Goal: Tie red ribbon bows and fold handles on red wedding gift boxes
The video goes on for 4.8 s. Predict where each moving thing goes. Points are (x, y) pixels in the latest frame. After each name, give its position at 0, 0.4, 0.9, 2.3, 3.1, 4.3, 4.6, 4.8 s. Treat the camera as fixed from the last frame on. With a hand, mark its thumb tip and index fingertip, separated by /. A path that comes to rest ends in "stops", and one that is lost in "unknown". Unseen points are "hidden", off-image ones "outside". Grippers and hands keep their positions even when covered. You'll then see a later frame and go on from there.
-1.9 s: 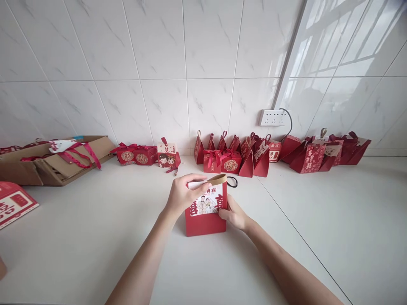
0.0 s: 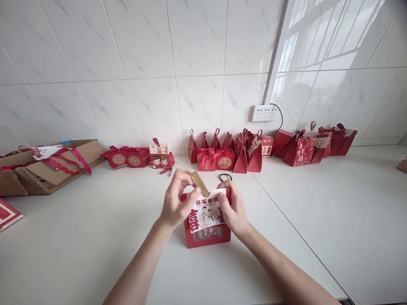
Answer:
left hand: (198, 186)/(195, 184) (204, 188)/(203, 191) (200, 193)/(209, 184) stops

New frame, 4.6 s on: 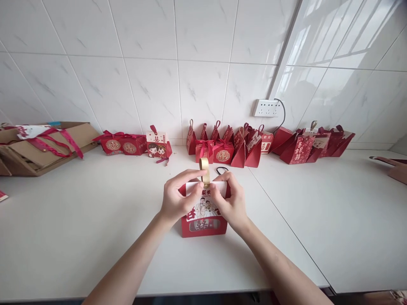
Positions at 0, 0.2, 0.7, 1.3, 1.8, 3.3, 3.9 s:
red gift box with white flap and gold loop handle: (204, 210) (203, 213) (204, 211) (204, 210) (203, 188) (209, 175) (213, 173)
left hand: (202, 184)/(208, 175) (201, 184)/(207, 176) (201, 184)/(207, 175) (201, 186)/(207, 176) (194, 173)/(184, 158) (192, 169)/(196, 174) (200, 175)/(200, 167)
right hand: (212, 185)/(217, 189) (212, 185)/(217, 190) (213, 186)/(218, 190) (218, 189)/(216, 188) (213, 180)/(216, 172) (228, 168)/(219, 183) (229, 170)/(225, 183)

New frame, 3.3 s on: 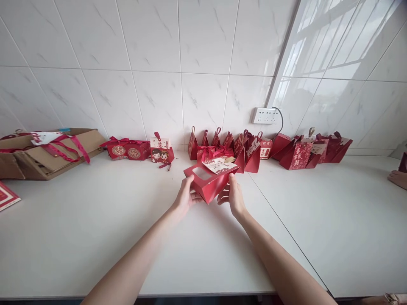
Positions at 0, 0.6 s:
left hand: (194, 173)/(198, 178) (202, 179)/(202, 171)

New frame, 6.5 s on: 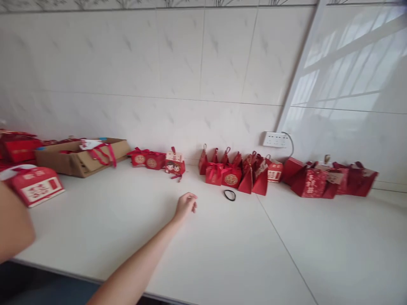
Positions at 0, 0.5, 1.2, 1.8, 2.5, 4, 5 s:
red cartoon-couple gift box with red loop handle: (174, 165) (174, 165) (174, 164) (204, 184) (209, 215) (211, 222) (210, 222)
left hand: (196, 199)/(197, 199) (167, 191)/(165, 182) (179, 168)/(163, 159) (212, 196)/(190, 173) (204, 198)/(200, 192) (208, 200)/(214, 195) (208, 199)/(214, 195)

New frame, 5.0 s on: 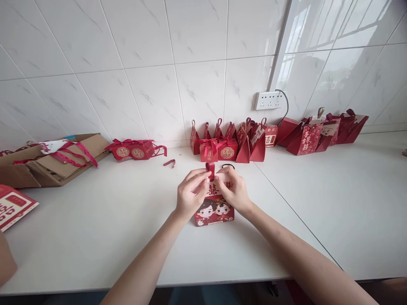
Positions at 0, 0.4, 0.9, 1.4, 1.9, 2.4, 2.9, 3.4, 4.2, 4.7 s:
red cartoon-couple gift box with red loop handle: (214, 203) (214, 203) (214, 203) (214, 204) (214, 204) (213, 204) (214, 204) (224, 174) (216, 173) (215, 177)
left hand: (207, 180)/(213, 174) (206, 180)/(213, 174) (207, 180)/(213, 174) (208, 180)/(214, 174) (208, 180)/(213, 174) (208, 180)/(214, 174) (207, 180)/(213, 174) (217, 185)/(198, 164) (199, 167)/(201, 169) (194, 165)/(205, 173)
right hand: (217, 177)/(218, 179) (216, 177)/(218, 179) (216, 177)/(219, 179) (215, 178)/(219, 179) (216, 178)/(219, 180) (216, 178)/(219, 180) (216, 180)/(218, 176) (242, 164)/(238, 162) (234, 161)/(227, 162) (229, 160)/(225, 172)

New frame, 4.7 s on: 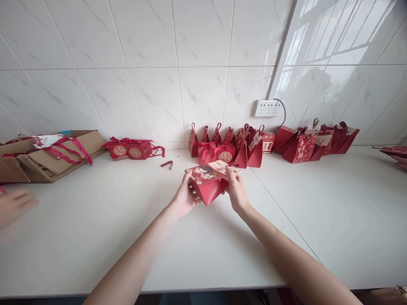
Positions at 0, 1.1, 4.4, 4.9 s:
red cartoon-couple gift box with red loop handle: (212, 181) outside hidden hidden
left hand: (192, 168)/(202, 177) (256, 188)/(256, 188) (262, 204)/(263, 208) (261, 206)/(263, 208)
right hand: (227, 165)/(222, 177) outside unknown

